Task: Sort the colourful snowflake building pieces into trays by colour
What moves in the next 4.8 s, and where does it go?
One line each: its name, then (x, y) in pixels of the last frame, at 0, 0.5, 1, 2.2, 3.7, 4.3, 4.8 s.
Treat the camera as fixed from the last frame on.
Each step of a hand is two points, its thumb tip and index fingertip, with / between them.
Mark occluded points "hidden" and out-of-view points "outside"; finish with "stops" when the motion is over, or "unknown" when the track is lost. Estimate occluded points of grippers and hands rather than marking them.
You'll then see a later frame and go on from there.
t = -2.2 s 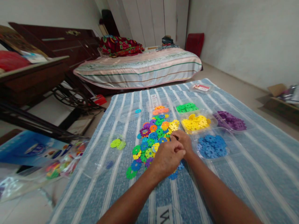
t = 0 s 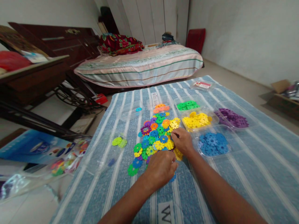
yellow snowflake piece: (171, 173) (169, 175) (164, 165) (166, 163) hidden hidden hidden
purple snowflake piece: (149, 161) (149, 161) hidden hidden (152, 161) (194, 129) hidden
left hand: (176, 164)/(174, 169) (168, 175)/(168, 175) (164, 169)/(161, 172) (166, 165)/(165, 164) (150, 163)/(149, 163) (188, 129)/(188, 128) (182, 131)/(182, 133)

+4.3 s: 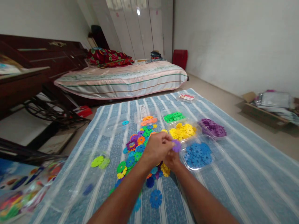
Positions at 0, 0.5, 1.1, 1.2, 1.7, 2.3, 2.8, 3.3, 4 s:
small dark blue snowflake piece: (150, 182) (150, 182) (152, 184) (153, 184) (149, 185) (113, 188) (80, 192) (79, 194) (79, 197)
left hand: (174, 144)/(174, 143) (168, 146)/(169, 148) (153, 188)/(149, 188) (153, 188)/(149, 187) (146, 187)/(142, 192) (135, 187)/(134, 191) (75, 191)/(75, 196) (90, 185)/(91, 190) (133, 198)/(131, 199)

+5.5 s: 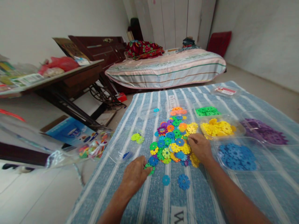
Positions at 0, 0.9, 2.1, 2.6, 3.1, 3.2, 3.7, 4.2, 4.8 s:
large blue snowflake piece: (184, 182) (184, 182) (184, 182) (185, 180) (200, 173) (221, 163) hidden hidden hidden
left hand: (149, 168)/(146, 169) (174, 135)/(172, 138) (210, 152)/(205, 150) (184, 181)/(182, 178) (199, 173)/(199, 172) (211, 167)/(210, 164) (166, 181)/(165, 182) (166, 180)/(166, 183) (149, 109)/(148, 106)

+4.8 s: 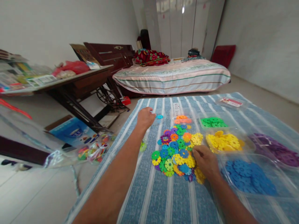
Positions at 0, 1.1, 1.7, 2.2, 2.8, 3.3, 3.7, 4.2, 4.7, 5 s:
small turquoise snowflake piece: hidden hidden hidden hidden hidden (194, 180) (203, 178) (182, 137) (154, 114) (154, 114)
heap of mixed-colour snowflake pieces: (176, 153) (178, 153) (178, 162) stops
left hand: (155, 116)/(154, 113) (186, 183)/(179, 161) (170, 160)/(167, 146) (169, 154)/(167, 145) (168, 153)/(168, 147) stops
right hand: (194, 151)/(192, 152) (189, 153)/(187, 153) (190, 154)/(186, 153) (193, 155)/(191, 156) (189, 189)/(190, 178) (194, 185)/(195, 184) (199, 179)/(198, 176) (171, 135)/(175, 139) (172, 127)/(173, 132) (188, 163)/(188, 164)

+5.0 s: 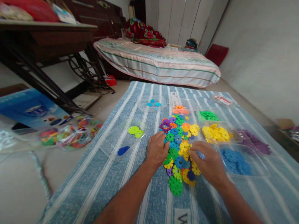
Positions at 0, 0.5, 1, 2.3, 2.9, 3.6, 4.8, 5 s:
large blue snowflake piece: (180, 162) (181, 162) (244, 161) hidden hidden hidden hidden hidden
right hand: (191, 151)/(189, 151) (183, 164)/(181, 158) (236, 157)/(236, 156) (168, 104)/(168, 109) (184, 151)/(182, 149) (191, 162)/(189, 165) (185, 160)/(180, 156) (186, 161)/(182, 158)

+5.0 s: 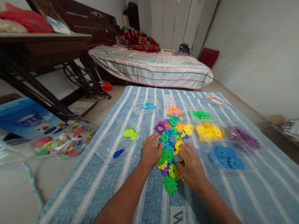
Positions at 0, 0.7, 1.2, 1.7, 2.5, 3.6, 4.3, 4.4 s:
small turquoise snowflake piece: (177, 159) (155, 106) hidden hidden hidden hidden hidden hidden
yellow snowflake piece: hidden hidden hidden (179, 148) (179, 146) (180, 146) (205, 130) hidden
right hand: (181, 160)/(176, 157) (159, 104)/(159, 105) (178, 152)/(175, 147) (181, 159)/(180, 162) (178, 149)/(180, 143) (179, 149)/(180, 146) (204, 133)/(204, 130) (193, 142)/(193, 139)

